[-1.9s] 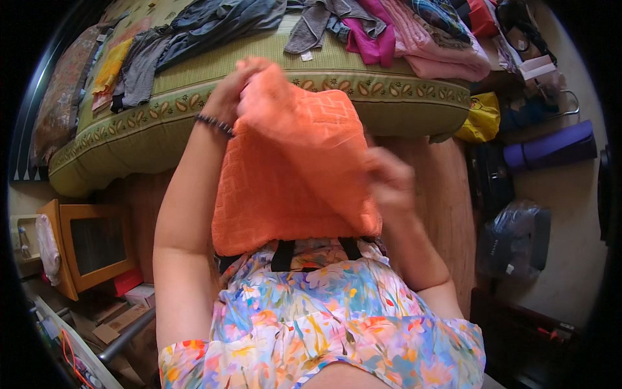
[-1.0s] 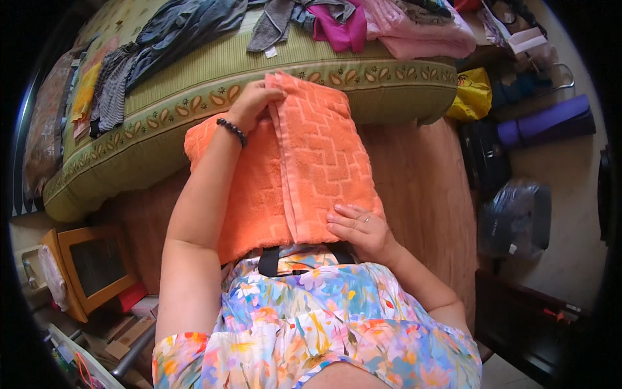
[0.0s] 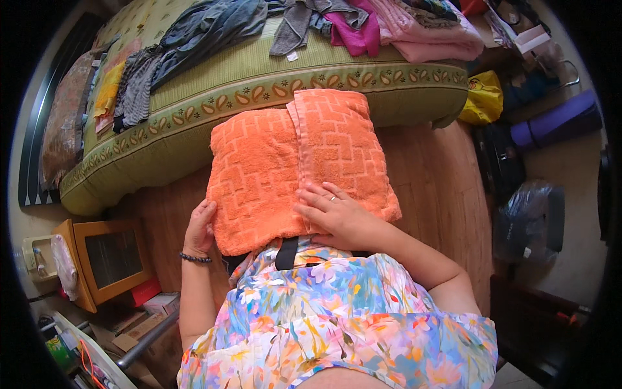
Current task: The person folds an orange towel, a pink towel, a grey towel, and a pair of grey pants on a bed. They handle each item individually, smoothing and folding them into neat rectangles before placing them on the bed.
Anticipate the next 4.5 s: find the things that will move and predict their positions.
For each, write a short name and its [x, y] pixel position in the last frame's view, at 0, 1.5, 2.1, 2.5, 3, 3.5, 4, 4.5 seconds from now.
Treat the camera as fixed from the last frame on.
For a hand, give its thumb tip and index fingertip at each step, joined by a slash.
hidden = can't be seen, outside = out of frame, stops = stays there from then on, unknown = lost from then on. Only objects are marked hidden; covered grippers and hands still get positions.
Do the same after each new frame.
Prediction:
orange towel: [299, 170] [147, 45] [180, 34] [177, 53] [172, 34] outside [222, 84] [236, 48]

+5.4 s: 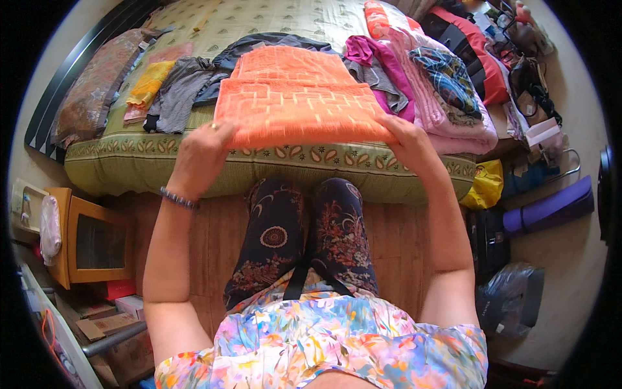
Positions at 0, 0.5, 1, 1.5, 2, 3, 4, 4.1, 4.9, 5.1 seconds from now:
orange towel: [296, 102] [306, 136] [296, 133] [281, 135] [148, 65] [149, 73] stops
bright pink towel: [387, 73] [387, 73] [387, 73] [387, 73] [387, 73] [383, 87] [333, 170] [337, 174] [349, 187] [343, 187]
left hand: [225, 141]/[236, 128] [230, 116]/[229, 102] [242, 138]/[252, 145] [224, 147]/[228, 137] [116, 91]/[122, 98] [263, 140]/[260, 119] [301, 155]/[319, 155] [298, 155]/[319, 157] [232, 163]/[255, 151] [213, 134]/[231, 121]
right hand: [392, 139]/[379, 116] [381, 108]/[382, 95] [344, 122]/[345, 125] [325, 102]/[321, 88] [284, 56]/[283, 46] [398, 97]/[404, 97] [332, 203]/[333, 190] [340, 190]/[344, 177] [400, 172]/[392, 161] [415, 139]/[412, 123]

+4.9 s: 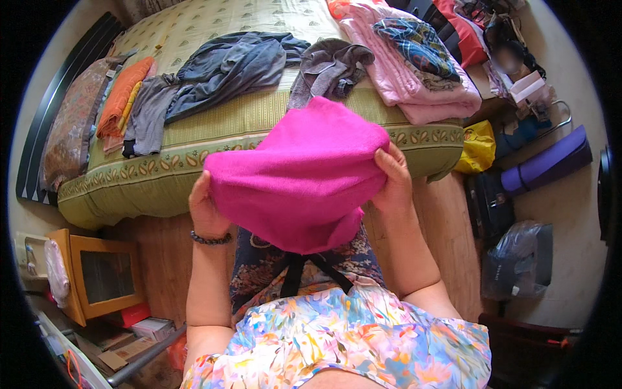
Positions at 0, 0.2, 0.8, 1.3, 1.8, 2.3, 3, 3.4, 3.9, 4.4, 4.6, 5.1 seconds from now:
bright pink towel: [299, 177] [291, 174] [254, 58] [286, 192] [291, 220] [294, 231] [292, 233] [300, 249] [294, 229] [273, 60] [284, 159] [299, 232]
left hand: [206, 171]/[227, 154] [181, 147]/[196, 130] [151, 92]/[155, 61] [236, 262]/[240, 256] [233, 237]/[233, 223] [249, 283]/[248, 271] [226, 240]/[228, 233] [231, 260]/[235, 270] [207, 190]/[214, 182] [128, 16]/[146, 6] [202, 227]/[208, 207] [229, 263]/[235, 259]
right hand: [376, 148]/[366, 139] [387, 112]/[382, 95] [403, 51]/[410, 19] [367, 235]/[364, 232] [359, 218]/[355, 203] [369, 255]/[362, 241] [365, 222]/[361, 211] [360, 240]/[367, 239] [370, 161]/[365, 155] outside [412, 187]/[411, 168] [372, 247]/[373, 231]

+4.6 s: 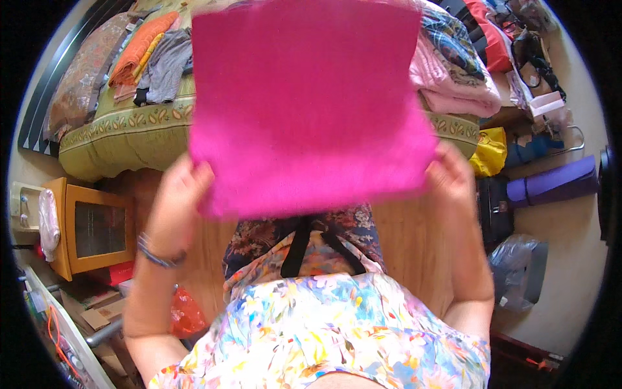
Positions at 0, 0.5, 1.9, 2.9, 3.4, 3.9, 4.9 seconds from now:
bright pink towel: [309, 112] [306, 198] [305, 193] [304, 185] [303, 188] [302, 190] [306, 192]
left hand: [211, 169]/[220, 151] [229, 221]/[235, 218] [246, 139]/[243, 137] [237, 129]/[234, 131] [246, 150]/[246, 155] [244, 155]/[241, 155] [257, 189]/[258, 179]
right hand: [433, 162]/[433, 144] [378, 223]/[381, 208] [354, 119]/[357, 116] [362, 110]/[365, 108] [386, 118]/[391, 115] [387, 128]/[393, 125] [388, 130]/[393, 127]

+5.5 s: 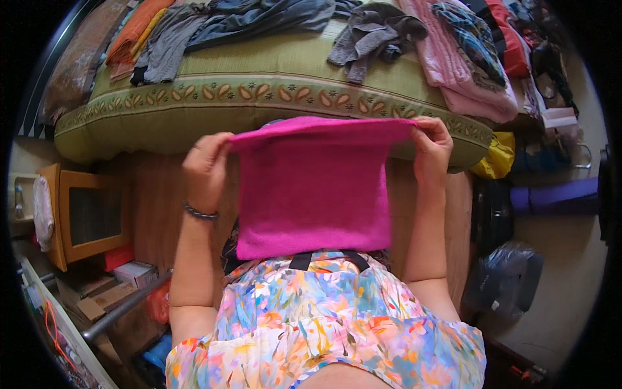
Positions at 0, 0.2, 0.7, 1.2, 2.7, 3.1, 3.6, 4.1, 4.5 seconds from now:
bright pink towel: [314, 188] [315, 163] [346, 1] [318, 215] [312, 168] stops
left hand: [227, 145]/[231, 135] [186, 86]/[196, 72] unknown
right hand: [413, 127]/[420, 124] [438, 95]/[446, 92] [552, 83]/[561, 80] [402, 280]/[404, 276] [380, 164]/[376, 162] [387, 158]/[383, 158] stops

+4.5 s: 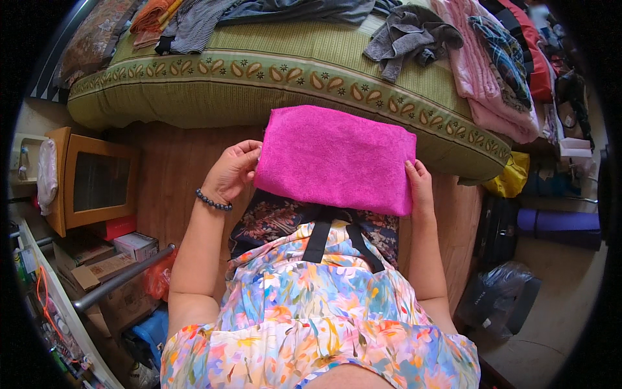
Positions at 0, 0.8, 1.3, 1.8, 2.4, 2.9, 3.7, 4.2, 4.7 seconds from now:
bright pink towel: [336, 160] [336, 160] [336, 161] [336, 160] [337, 158] [336, 159] [336, 159] [337, 159] [323, 125]
left hand: [260, 149]/[264, 147] [255, 147]/[260, 145] [258, 148]/[270, 141] [259, 146]/[271, 143] [283, 153]/[284, 132] [276, 150]/[279, 144] [269, 151]/[273, 145] [282, 143]/[281, 145] [251, 132]/[256, 113]
right hand: [407, 161]/[403, 161] [408, 161]/[403, 160] [408, 162]/[403, 160] [408, 161]/[404, 160] [408, 161]/[404, 161] [408, 161]/[404, 161] [409, 161]/[404, 161] [410, 165]/[405, 161] [406, 112]/[400, 94]

